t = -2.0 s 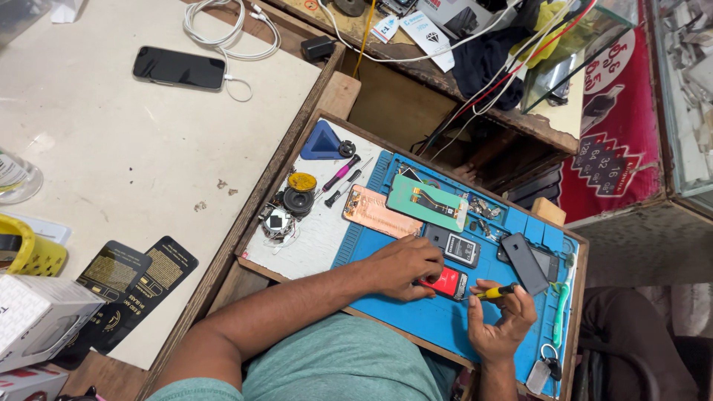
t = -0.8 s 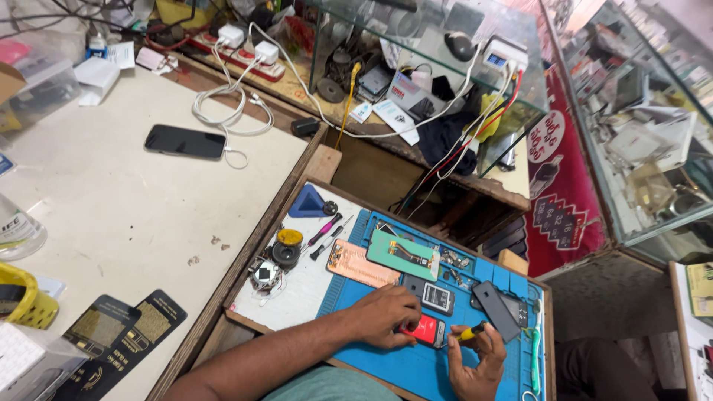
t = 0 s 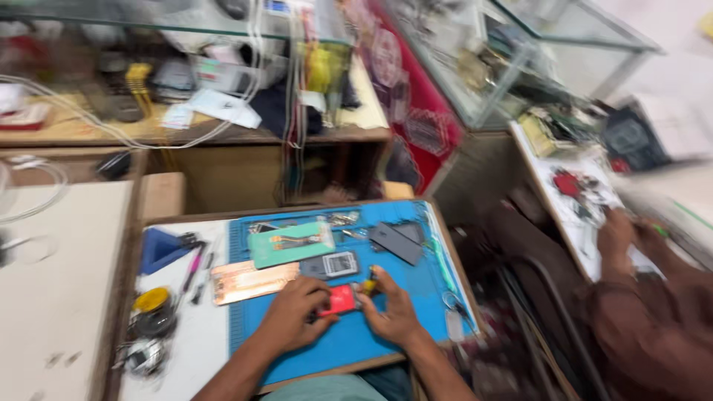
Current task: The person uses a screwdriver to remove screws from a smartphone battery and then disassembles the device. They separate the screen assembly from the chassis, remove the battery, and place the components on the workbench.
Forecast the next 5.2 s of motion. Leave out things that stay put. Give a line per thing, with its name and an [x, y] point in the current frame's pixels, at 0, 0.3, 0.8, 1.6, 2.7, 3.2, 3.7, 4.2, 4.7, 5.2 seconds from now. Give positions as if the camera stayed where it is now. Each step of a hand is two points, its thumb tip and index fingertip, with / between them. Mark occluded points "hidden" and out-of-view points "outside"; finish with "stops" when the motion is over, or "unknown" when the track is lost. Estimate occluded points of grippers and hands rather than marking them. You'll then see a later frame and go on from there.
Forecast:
yellow-handled screwdriver: [368, 286] [372, 277] [373, 274] [376, 270] hidden hidden hidden [373, 260] [373, 252] [369, 253]
silver phone mid-frame: hidden hidden hidden hidden hidden hidden hidden [242, 120] [321, 229] [297, 230]
black phone chassis: hidden hidden hidden hidden hidden hidden hidden [257, 153] [341, 256] [328, 257]
left hand: [334, 324]/[324, 308] [337, 317]/[327, 300] [336, 317]/[327, 303] [324, 285]/[315, 270] unknown
right hand: [360, 299]/[377, 268] [364, 292]/[382, 259] [365, 287]/[385, 254] [365, 284]/[385, 251] unknown

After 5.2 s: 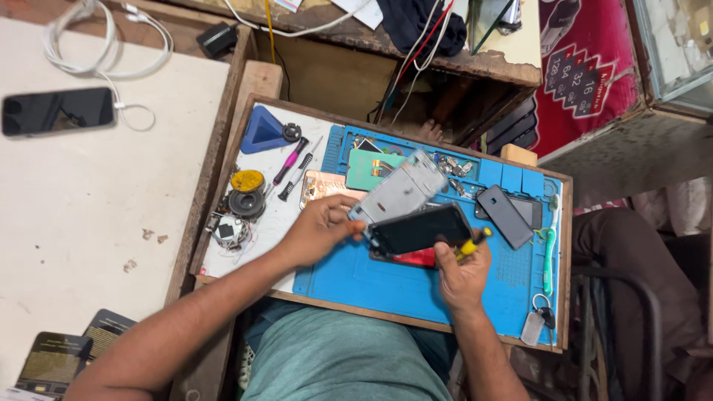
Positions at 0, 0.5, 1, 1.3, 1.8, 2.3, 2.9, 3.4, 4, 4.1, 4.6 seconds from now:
yellow-handled screwdriver: [472, 244] [411, 327] [390, 344] [443, 294] [423, 271] [412, 289] [449, 256] [451, 238] [454, 245] stops
silver phone mid-frame: [399, 192] [347, 188] [341, 204] stops
black phone chassis: [421, 229] [414, 253] [394, 266] [398, 264] [382, 264] [378, 281] [363, 270] [346, 232] [369, 252] [370, 249] [358, 248]
left hand: [361, 228]/[364, 212] [322, 207]/[322, 181] [378, 302]/[383, 224] [375, 274]/[398, 240] [365, 237]/[408, 255] [384, 272]/[409, 271] [372, 259]/[381, 236] [353, 233]/[351, 200] [371, 266]/[375, 222] [372, 262]/[376, 219] [343, 236]/[373, 228]
right hand: [440, 243]/[447, 239] [428, 275]/[428, 274] [408, 284]/[417, 282] [423, 265]/[425, 256] [401, 262]/[421, 246] [401, 274]/[415, 251] [443, 243]/[456, 228] [447, 238]/[466, 223] [367, 279]/[386, 228] [370, 277]/[388, 225] [405, 288]/[395, 232]

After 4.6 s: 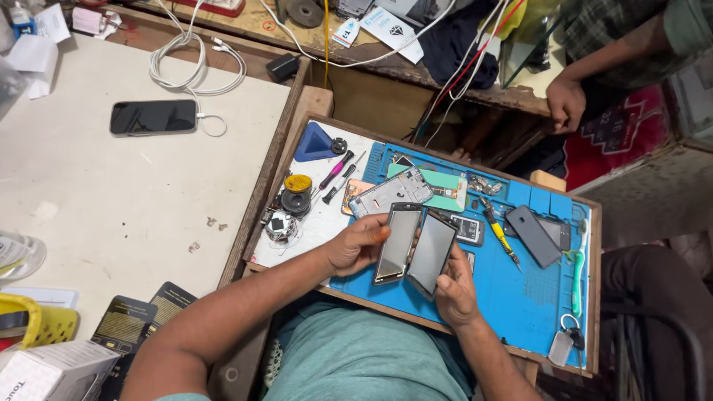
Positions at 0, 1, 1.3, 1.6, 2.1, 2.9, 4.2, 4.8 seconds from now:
black phone chassis: [398, 242] [392, 237] [392, 236] [390, 234] [378, 217] [395, 235] [447, 242] [446, 252]
black-edged phone screen panel: [431, 253] [446, 256] [450, 255] [455, 244] [492, 236] [461, 227] [480, 221] [480, 221]
left hand: [387, 228]/[412, 227] [352, 193]/[416, 217] [354, 194]/[417, 221] [355, 193]/[416, 216] [371, 190]/[401, 200] [413, 239]/[413, 231] [439, 209]/[473, 224] [445, 221]/[473, 232]
right hand: [442, 280]/[431, 233] [467, 278]/[432, 235] [472, 277]/[441, 235] [483, 257]/[445, 239] [491, 249]/[498, 221] [450, 258]/[470, 227] [445, 261]/[487, 227] [440, 262]/[483, 234]

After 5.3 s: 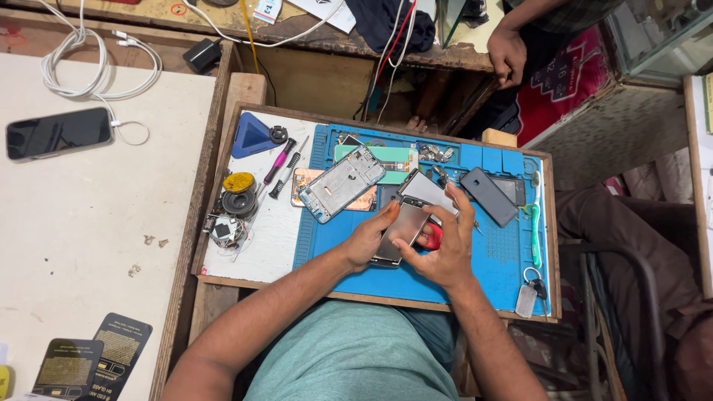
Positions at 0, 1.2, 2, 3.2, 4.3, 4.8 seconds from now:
black phone chassis: [400, 232] [407, 245] [404, 247] [399, 248] [381, 227] [376, 216]
thin silver LCD sheet with orange strip: hidden hidden hidden hidden [425, 254] [416, 230]
left hand: [395, 200]/[428, 212] [408, 221]/[416, 233] [409, 228]/[414, 235] [413, 229]/[409, 233] [384, 196]/[390, 204] [371, 186]/[383, 191]
right hand: [395, 242]/[426, 207] [397, 246]/[425, 216] [391, 254]/[431, 218] [396, 251]/[424, 221] [405, 241]/[434, 221] [416, 229]/[458, 190]

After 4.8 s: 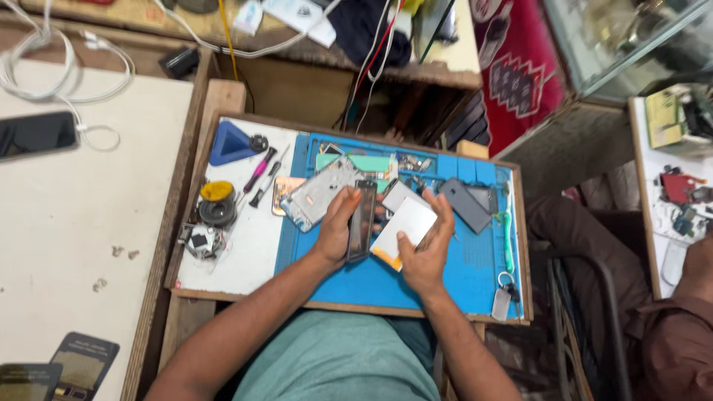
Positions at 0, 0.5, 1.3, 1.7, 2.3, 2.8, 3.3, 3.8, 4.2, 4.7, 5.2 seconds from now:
black phone chassis: [361, 222] [366, 224] [364, 226] [365, 226] [365, 227] [380, 283] [378, 292] [366, 276] [368, 276] [369, 274] [373, 269]
thin silver LCD sheet with orange strip: [403, 232] [420, 224] [420, 226] [415, 228] [398, 223] stops
dark grey phone back cover: [465, 205] [465, 205] [465, 205] [465, 205] [465, 205] [463, 203] [462, 202] [461, 201] [473, 206] [488, 213] [504, 221]
left hand: [356, 192]/[367, 197] [356, 195]/[379, 196] [342, 188]/[388, 197] [344, 189]/[388, 199] [349, 193]/[386, 203] [392, 259]/[418, 271] [406, 293]/[422, 281] [392, 271]/[407, 255] [394, 270]/[406, 258] [397, 267]/[406, 260] [399, 258]/[406, 256]
right hand: [400, 234]/[440, 195] [426, 228]/[463, 192] [433, 237]/[459, 193] [431, 228]/[457, 192] [454, 221]/[466, 190] [436, 198]/[434, 187] [459, 199]/[454, 191] [448, 213]/[453, 187] [449, 204]/[450, 190] [447, 198]/[449, 189] [446, 189]/[449, 184]

